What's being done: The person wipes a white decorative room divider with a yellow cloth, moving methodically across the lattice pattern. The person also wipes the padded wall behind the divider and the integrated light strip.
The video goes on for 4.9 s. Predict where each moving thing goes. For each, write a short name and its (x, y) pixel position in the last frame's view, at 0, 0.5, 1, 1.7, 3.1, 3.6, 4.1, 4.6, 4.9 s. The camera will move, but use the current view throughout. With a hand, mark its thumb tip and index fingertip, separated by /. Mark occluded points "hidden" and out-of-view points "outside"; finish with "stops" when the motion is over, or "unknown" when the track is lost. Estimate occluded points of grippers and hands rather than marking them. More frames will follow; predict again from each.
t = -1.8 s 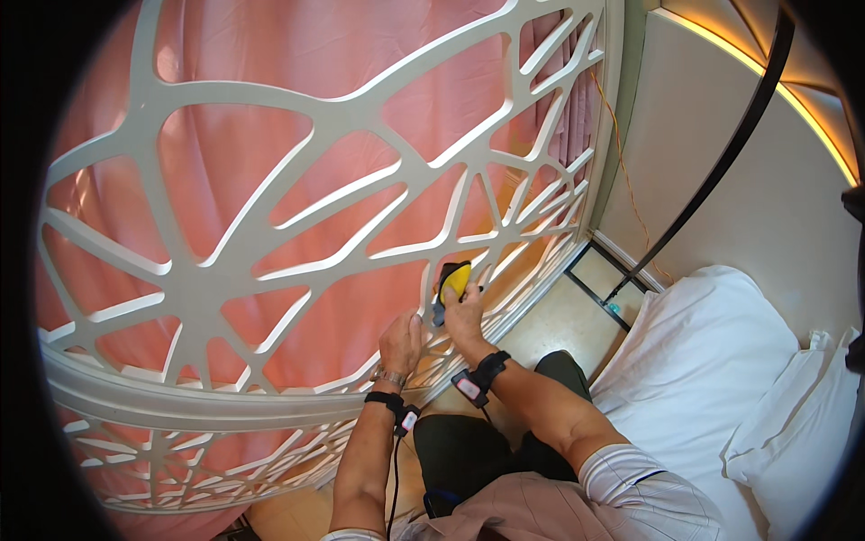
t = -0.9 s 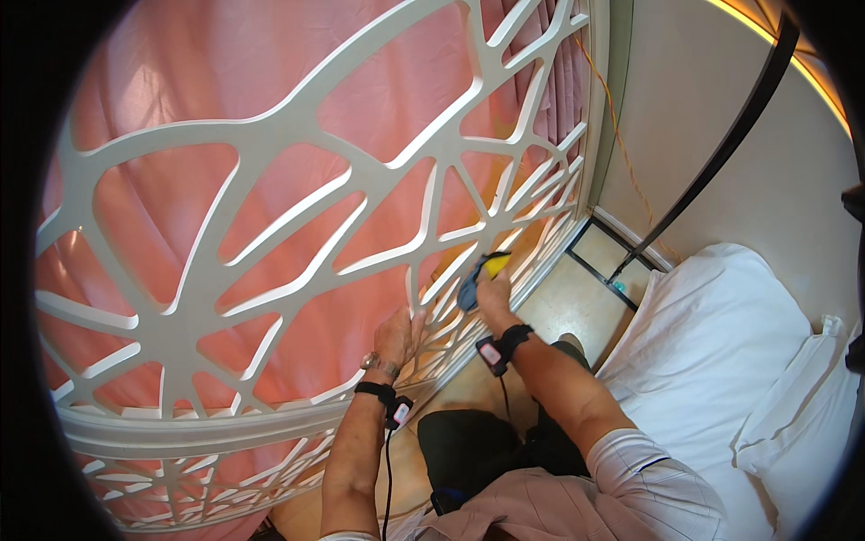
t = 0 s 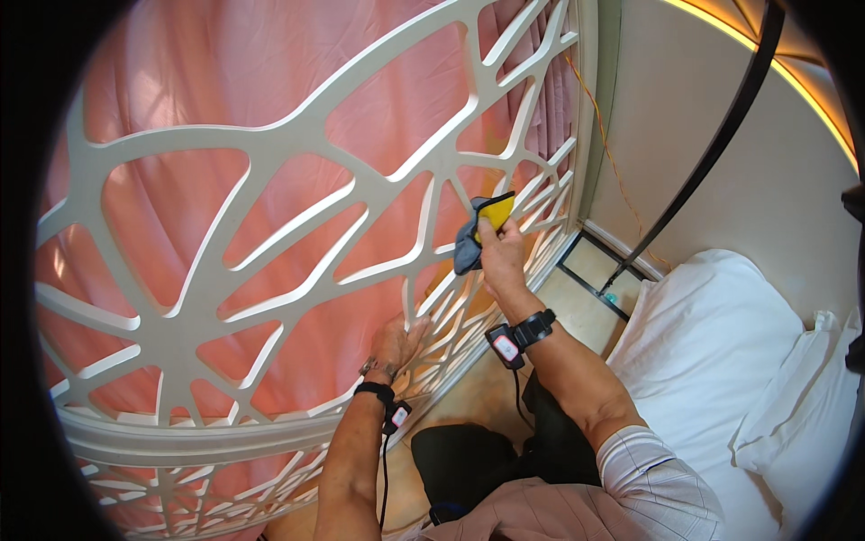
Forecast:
yellow and gray cleaning cloth: (484, 225) (504, 245) (549, 116) (453, 126) (491, 223) (446, 161) (436, 253) (429, 272) (451, 263)
left hand: (427, 322)/(422, 321) (429, 319)/(422, 319) (430, 319)/(422, 316) (413, 330)/(398, 315) (337, 262)/(326, 241) (345, 254)/(333, 243) (350, 252)/(336, 240) (344, 259)/(331, 245) (344, 260)/(331, 246)
right hand: (484, 217)/(482, 215) (503, 236)/(504, 228) (549, 102)/(549, 101) (442, 121)/(447, 121) (490, 218)/(497, 214) (449, 160)/(456, 159) (435, 243)/(441, 234) (439, 271)/(432, 260) (468, 259)/(465, 250)

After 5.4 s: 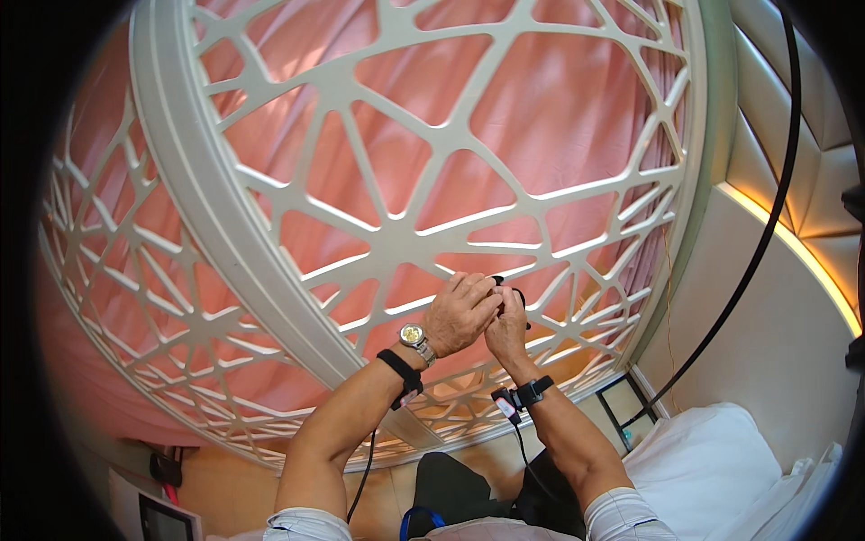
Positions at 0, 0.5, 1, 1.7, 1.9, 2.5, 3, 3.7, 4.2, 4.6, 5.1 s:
yellow and gray cleaning cloth: (506, 288) (451, 299) (503, 292) (577, 261) (625, 248) (607, 237) (649, 185) (518, 199) (430, 241) (328, 281) (305, 231)
left hand: (490, 311)/(498, 292) (433, 317)/(430, 292) (485, 309)/(493, 285) (509, 281)/(495, 277) (513, 279)/(500, 274) (514, 279)/(500, 275) (515, 281)/(501, 279) (520, 289)/(517, 275) (398, 312)/(397, 292) (336, 320)/(324, 297) (325, 312)/(309, 286)
right hand: (489, 303)/(489, 293) (411, 318)/(412, 301) (514, 289)/(515, 281) (595, 258)/(596, 248) (639, 246)/(644, 240) (618, 231)/(622, 228) (654, 182)/(657, 179) (535, 210)/(537, 201) (446, 242)/(440, 230) (346, 270)/(337, 263) (322, 211)/(302, 209)

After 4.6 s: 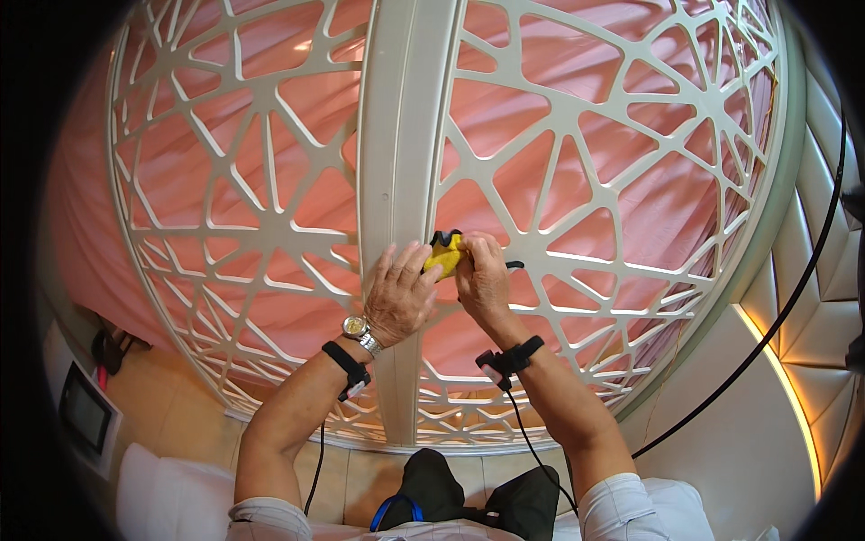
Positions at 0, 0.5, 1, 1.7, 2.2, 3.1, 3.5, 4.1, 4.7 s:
yellow and gray cleaning cloth: (446, 254) (460, 204) (542, 203) (516, 251) (608, 218) (468, 267) (434, 297) (521, 268) (468, 310)
left hand: (431, 291)/(438, 266) (430, 280)/(438, 251) (479, 273)/(481, 238) (491, 258)/(472, 253) (496, 259)/(475, 252) (465, 292)/(455, 256) (434, 282)/(425, 265) (514, 298)/(519, 295) (447, 333)/(453, 331)
right hand: (466, 252)/(466, 244) (483, 196)/(470, 185) (553, 187)/(552, 175) (529, 242)/(529, 229) (616, 209)/(624, 197) (478, 264)/(477, 250) (461, 282)/(454, 268) (561, 252)/(562, 256) (562, 250)/(564, 257)

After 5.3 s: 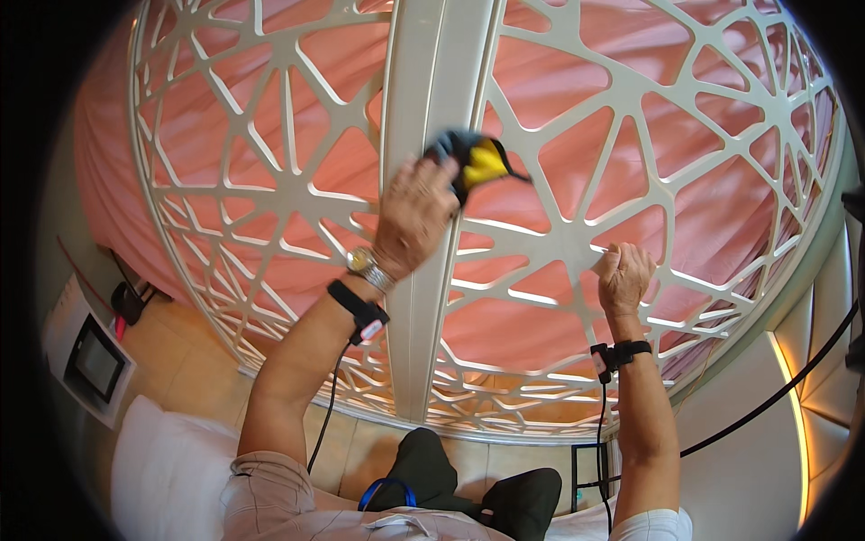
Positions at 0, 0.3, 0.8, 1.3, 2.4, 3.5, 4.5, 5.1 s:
yellow and gray cleaning cloth: (469, 162) (447, 247) (410, 146) (454, 262) (286, 186) (370, 192) (385, 192) (396, 213)
left hand: (448, 203)/(448, 200) (423, 285)/(438, 264) (424, 194)/(413, 152) (429, 287)/(440, 267) (300, 195)/(288, 181) (377, 206)/(368, 179) (390, 212)/(381, 187) (393, 242)/(396, 217)
right hand: (613, 247)/(611, 249) (614, 248)/(612, 250) (615, 248)/(613, 251) (616, 248)/(613, 252) (609, 249)/(612, 246) (433, 233)/(461, 220) (457, 244)/(475, 210) (474, 274)/(492, 246)

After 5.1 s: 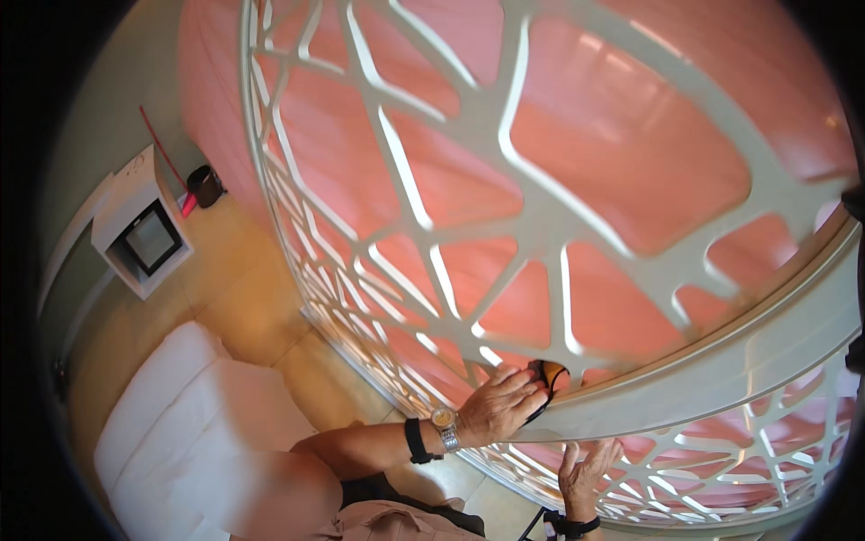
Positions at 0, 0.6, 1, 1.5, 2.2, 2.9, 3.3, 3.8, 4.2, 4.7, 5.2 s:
yellow and gray cleaning cloth: (545, 381) (531, 399) (288, 68) outside outside (659, 51) (778, 252) (759, 291) (629, 285) (411, 127) (313, 65)
left hand: (529, 406)/(544, 392) (527, 383)/(549, 366) (237, 48)/(272, 53) outside (448, 38)/(439, 25) (670, 153)/(659, 114) (757, 333)/(763, 306) (685, 442)/(751, 340) (551, 384)/(614, 326) (362, 190)/(372, 123) (283, 100)/(288, 68)
right hand: (571, 441)/(596, 428) (577, 436)/(595, 425) (580, 437)/(602, 432) (616, 298)/(682, 261) (496, 28)/outside (655, 132)/(682, 84) (747, 333)/(803, 298) (670, 336)/(771, 327) (573, 288)/(614, 260) (380, 148)/(399, 107) (294, 92)/(290, 62)

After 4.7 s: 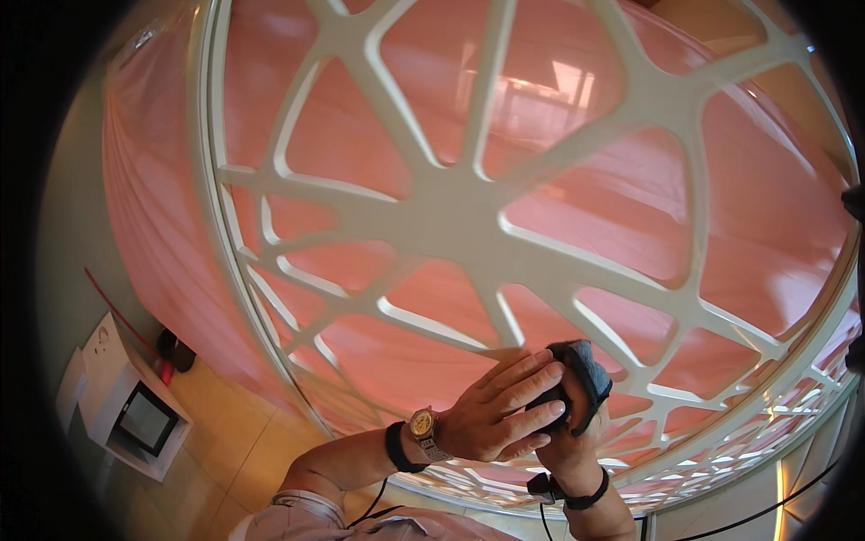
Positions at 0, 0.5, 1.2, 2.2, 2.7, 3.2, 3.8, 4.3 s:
yellow and gray cleaning cloth: (573, 384) (418, 324) (283, 288) (333, 178) (270, 186) (223, 196) (278, 187) (429, 214)
left hand: (549, 439)/(560, 402) (393, 368)/(378, 327) (268, 318)/(247, 281) (242, 216)/(203, 195) (250, 208)/(213, 185) (241, 212)/(221, 187) stops
right hand: (531, 394)/(549, 365) (383, 344)/(369, 314) (266, 314)/(251, 287) (351, 243)/(323, 219) (288, 184)/(269, 175) (232, 212)/(237, 209) (295, 216)/(276, 207) (418, 263)/(397, 222)

